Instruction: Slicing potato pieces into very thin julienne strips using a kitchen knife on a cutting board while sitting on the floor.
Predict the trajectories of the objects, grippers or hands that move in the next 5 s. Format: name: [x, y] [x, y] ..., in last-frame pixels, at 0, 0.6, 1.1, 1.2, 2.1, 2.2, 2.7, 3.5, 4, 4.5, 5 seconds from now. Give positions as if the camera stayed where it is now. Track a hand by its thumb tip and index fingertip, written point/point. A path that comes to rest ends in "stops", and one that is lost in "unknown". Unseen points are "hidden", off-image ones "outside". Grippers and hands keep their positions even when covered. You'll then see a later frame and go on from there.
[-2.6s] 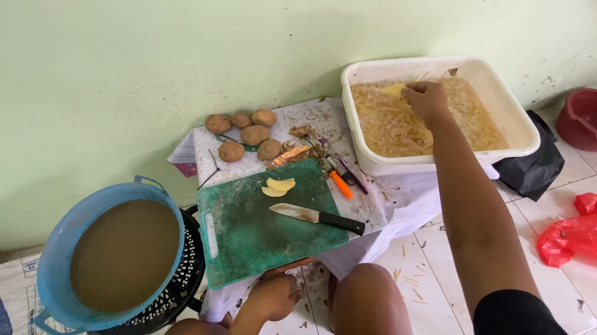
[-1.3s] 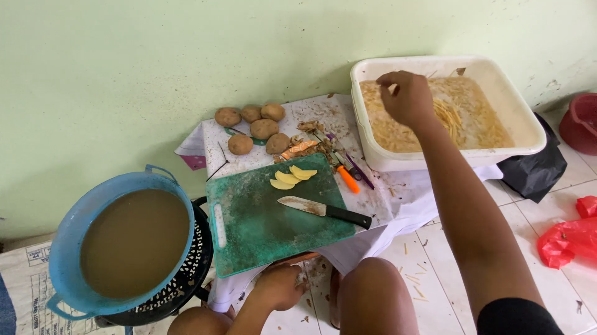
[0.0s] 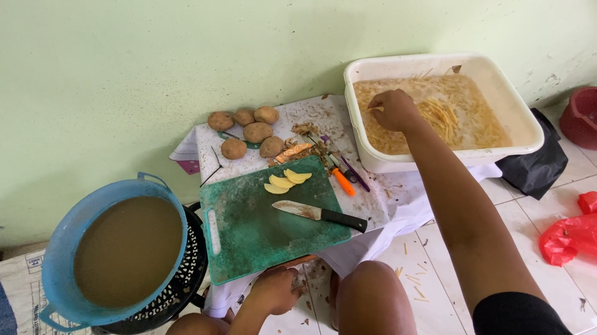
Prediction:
yellow potato slice: hidden hidden hidden hidden hidden hidden [379, 98] [296, 180] [302, 171] stops
left hand: [297, 292]/[290, 281] [296, 291]/[293, 277] [297, 290]/[293, 277] [296, 290]/[293, 276] [297, 290]/[292, 276] [295, 291]/[291, 277] [290, 290]/[289, 277] [300, 290]/[318, 267] [302, 289]/[303, 266] [294, 289]/[288, 273] [292, 289]/[284, 276]
right hand: [380, 113]/[373, 110] [377, 118]/[373, 114] [379, 120]/[369, 115] [379, 117]/[370, 111] [376, 122]/[371, 115] [375, 122]/[372, 117] [386, 103]/[388, 100] [296, 186]/[287, 176] [403, 117]/[388, 106] [477, 127]/[475, 125] [432, 124]/[417, 119]

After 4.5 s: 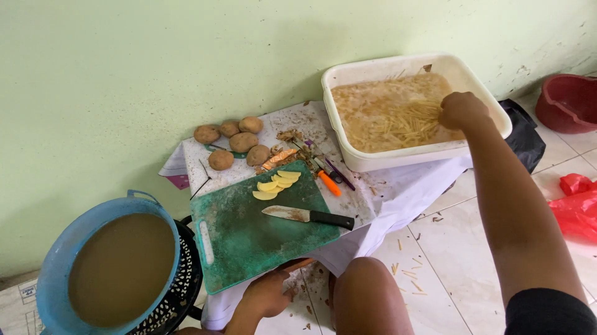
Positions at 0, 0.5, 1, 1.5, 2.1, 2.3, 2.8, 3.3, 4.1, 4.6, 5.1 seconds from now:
black-handled kitchen knife: [308, 216] [308, 216] [308, 216] [308, 216] [308, 216] [308, 216] [308, 216] [308, 216] [305, 210] [273, 248] [259, 247]
yellow potato slice: [264, 196] [264, 196] [264, 196] [264, 196] [264, 196] [264, 196] [258, 191] [253, 225] [243, 238] stops
left hand: [292, 293]/[285, 278] [290, 292]/[280, 281] [289, 293]/[296, 270] [288, 292]/[305, 263] [289, 295]/[281, 285] [292, 295]/[299, 277] [290, 297]/[284, 280] [275, 297]/[274, 276] [244, 255]/[248, 251] [244, 238]/[245, 237] [242, 239]/[244, 236]
right hand: [447, 118]/[446, 117] [405, 119]/[392, 116] [363, 129]/[356, 126] [402, 110]/[387, 102] [410, 98]/[410, 96] [367, 130]/[365, 129] [261, 200]/[262, 190] [259, 232]/[263, 231] [316, 216]/[321, 201] [291, 262]/[283, 240] [282, 270]/[266, 245]

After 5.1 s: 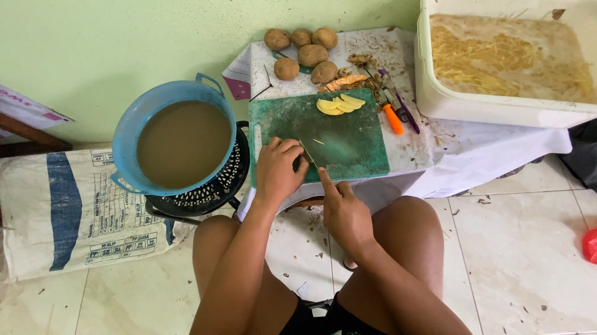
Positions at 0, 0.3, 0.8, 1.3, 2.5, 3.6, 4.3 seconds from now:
right hand: [330, 197]/[321, 170] [330, 199]/[319, 169] [323, 191]/[313, 162] [325, 187]/[315, 161] [336, 188]/[326, 163] [339, 186]/[330, 163] [326, 194]/[314, 168]

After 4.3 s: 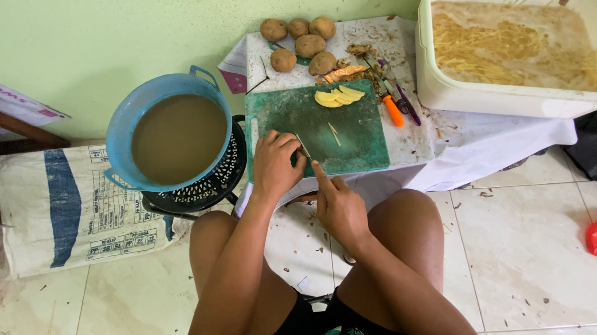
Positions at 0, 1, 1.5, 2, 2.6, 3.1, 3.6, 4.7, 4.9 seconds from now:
black-handled kitchen knife: [312, 161] [314, 162] [314, 161] [312, 159] [334, 152] [331, 151] [311, 159] stops
right hand: [325, 189]/[313, 163] [327, 191]/[317, 164] [327, 190]/[317, 164] [324, 186]/[315, 162] [344, 178]/[336, 152] [343, 177]/[333, 151] [323, 188]/[314, 163] stops

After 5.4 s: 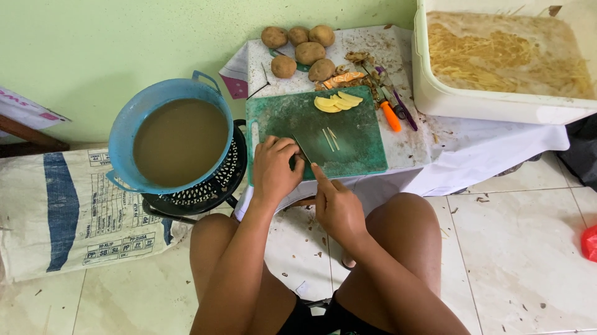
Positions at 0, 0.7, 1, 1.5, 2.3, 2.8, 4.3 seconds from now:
black-handled kitchen knife: [311, 162] [317, 161] [333, 154] [320, 159] [307, 164] [305, 161] [316, 159]
right hand: [323, 190]/[313, 165] [329, 189]/[319, 164] [345, 180]/[335, 157] [333, 186]/[323, 161] [320, 193]/[309, 166] [320, 188]/[308, 162] [328, 187]/[319, 162]

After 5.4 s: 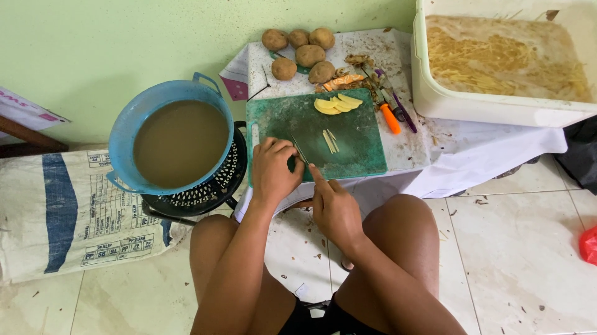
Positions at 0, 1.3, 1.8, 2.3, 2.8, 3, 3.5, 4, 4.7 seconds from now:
black-handled kitchen knife: [308, 164] [305, 164] [320, 164] [311, 167] stops

